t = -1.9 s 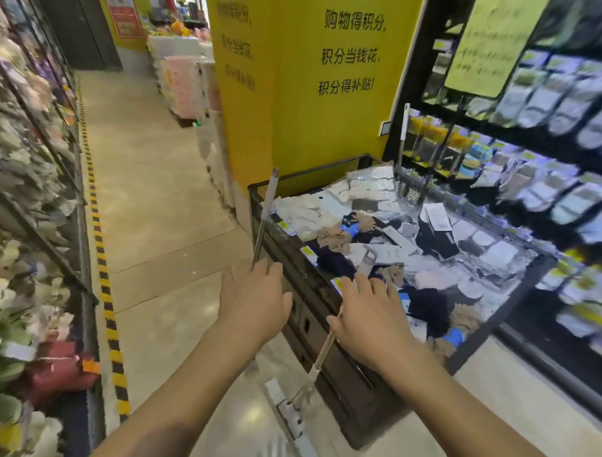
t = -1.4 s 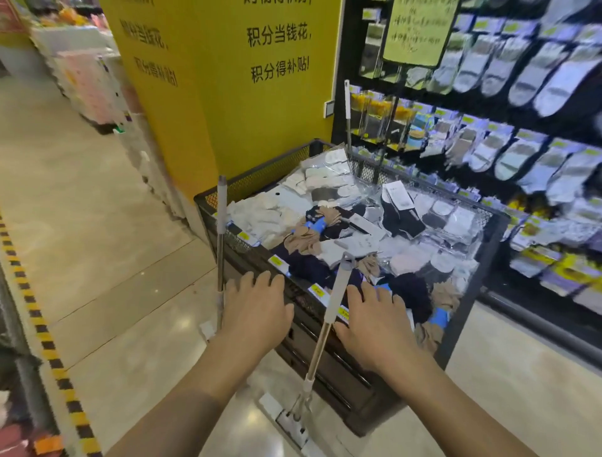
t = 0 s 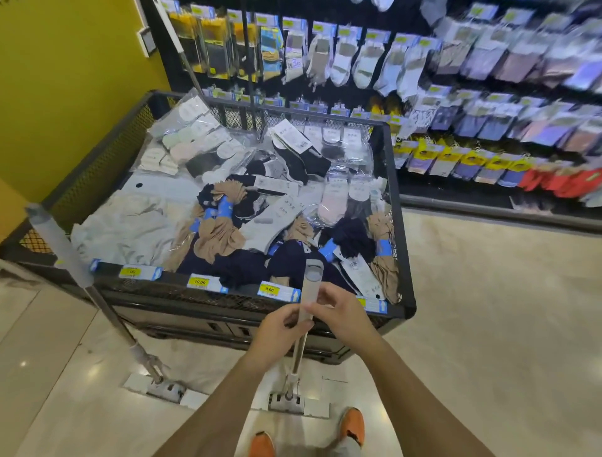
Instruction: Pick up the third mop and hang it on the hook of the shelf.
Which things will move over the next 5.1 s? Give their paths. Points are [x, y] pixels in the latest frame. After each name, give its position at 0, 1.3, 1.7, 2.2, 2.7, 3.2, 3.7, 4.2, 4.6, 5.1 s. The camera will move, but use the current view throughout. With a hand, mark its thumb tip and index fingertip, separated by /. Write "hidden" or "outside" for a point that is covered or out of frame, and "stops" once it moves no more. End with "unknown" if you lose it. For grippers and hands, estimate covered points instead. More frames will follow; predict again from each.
flat mop with steel pole and white grip: [300, 347] [504, 382] outside outside outside outside outside outside outside hidden
left hand: [309, 322]/[313, 310] outside outside outside outside outside unknown
right hand: [308, 305]/[306, 294] outside outside outside outside unknown

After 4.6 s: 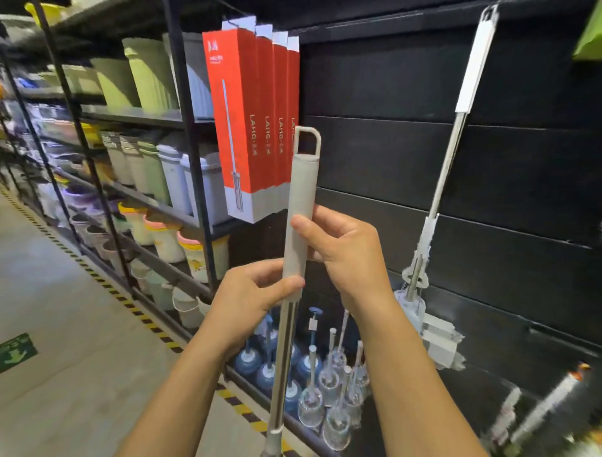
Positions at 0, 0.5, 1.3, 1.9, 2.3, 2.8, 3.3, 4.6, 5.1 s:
flat mop with steel pole and white grip: [280, 382] [344, 305] [399, 243] [433, 186] [446, 164] [449, 166] [450, 168] [441, 182] [441, 182]
left hand: [298, 276]/[301, 259] [361, 212]/[364, 200] [423, 157]/[428, 149] [453, 99]/[458, 93] [467, 64]/[473, 59] [472, 71]/[476, 68] [472, 83]/[473, 84] [421, 151]/[420, 138] [420, 231]/[421, 219]
right hand: [294, 218]/[293, 208] [361, 158]/[361, 148] [428, 107]/[428, 103] [458, 47]/[454, 50] [475, 4]/[477, 7] [477, 21]/[480, 23] [474, 40]/[480, 40] [443, 161]/[464, 144] [454, 246]/[481, 231]

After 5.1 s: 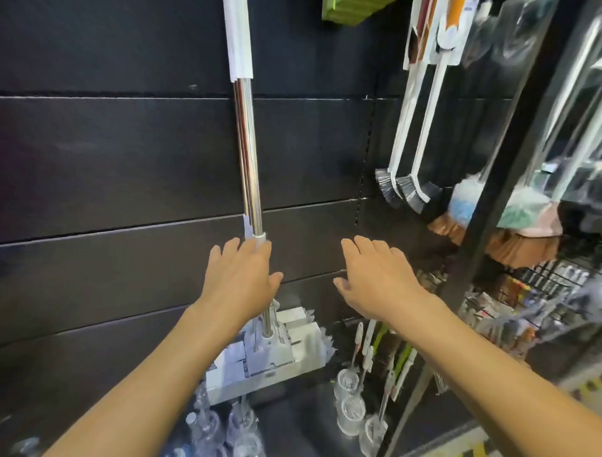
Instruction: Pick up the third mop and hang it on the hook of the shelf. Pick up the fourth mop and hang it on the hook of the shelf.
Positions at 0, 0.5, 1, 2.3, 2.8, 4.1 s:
left hand: [282, 271]/[268, 248] [504, 354]/[472, 309] outside outside outside outside
right hand: [335, 275]/[346, 240] [564, 381]/[576, 344] outside outside outside outside

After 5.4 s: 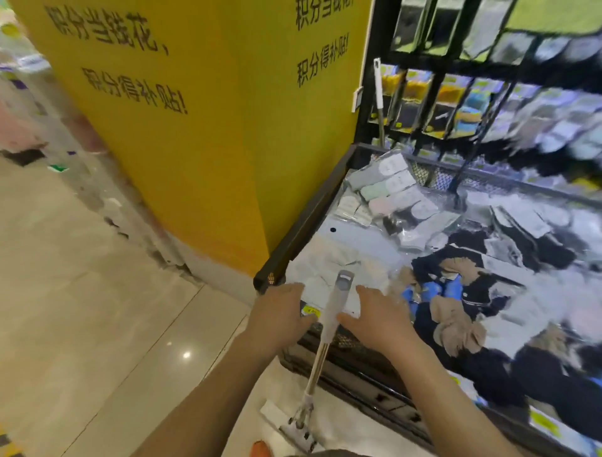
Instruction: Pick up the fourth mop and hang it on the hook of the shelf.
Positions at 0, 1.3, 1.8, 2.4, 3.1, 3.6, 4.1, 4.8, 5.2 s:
flat mop with steel pole and gray loop: [320, 360] [340, 390] [419, 420] outside outside outside hidden hidden hidden
left hand: [318, 313]/[307, 286] [353, 380]/[362, 367] [521, 434]/[534, 416] unknown
right hand: [337, 310]/[353, 288] [356, 356]/[358, 349] [574, 413]/[582, 384] unknown

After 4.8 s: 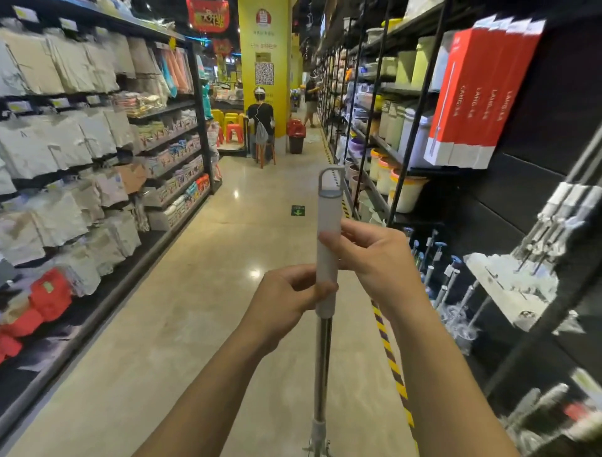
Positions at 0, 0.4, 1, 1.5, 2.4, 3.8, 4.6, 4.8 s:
flat mop with steel pole and gray loop: [323, 377] [322, 265] [355, 199] [384, 178] [426, 142] [546, 101] [568, 109] [580, 112]
left hand: [331, 279]/[334, 272] [342, 220]/[347, 214] [372, 173]/[377, 168] [405, 152]/[408, 151] [465, 111]/[473, 106] [592, 31]/[600, 31] outside outside
right hand: [325, 231]/[320, 219] [340, 177]/[340, 163] [374, 140]/[377, 133] [406, 125]/[408, 121] [471, 83]/[478, 85] outside outside outside

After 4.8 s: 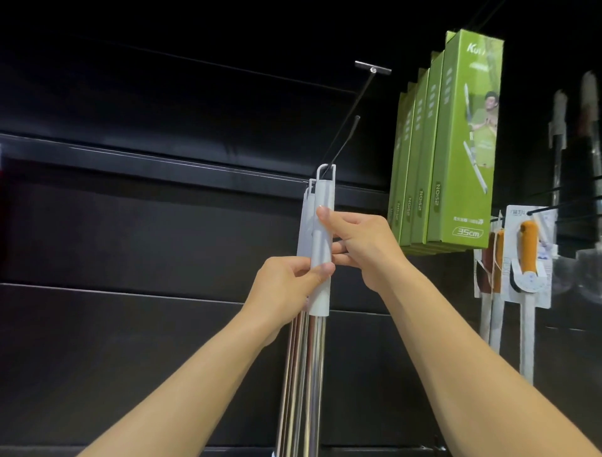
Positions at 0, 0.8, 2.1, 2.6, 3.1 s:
flat mop with steel pole and gray loop: [314, 396] [306, 392] [295, 411] stops
left hand: [330, 258]/[330, 265] [326, 274]/[310, 264] [293, 406]/[290, 393] [297, 427]/[306, 425] outside
right hand: [317, 206]/[318, 214] [313, 231]/[316, 236] [308, 401]/[296, 398] [293, 417]/[277, 427] outside

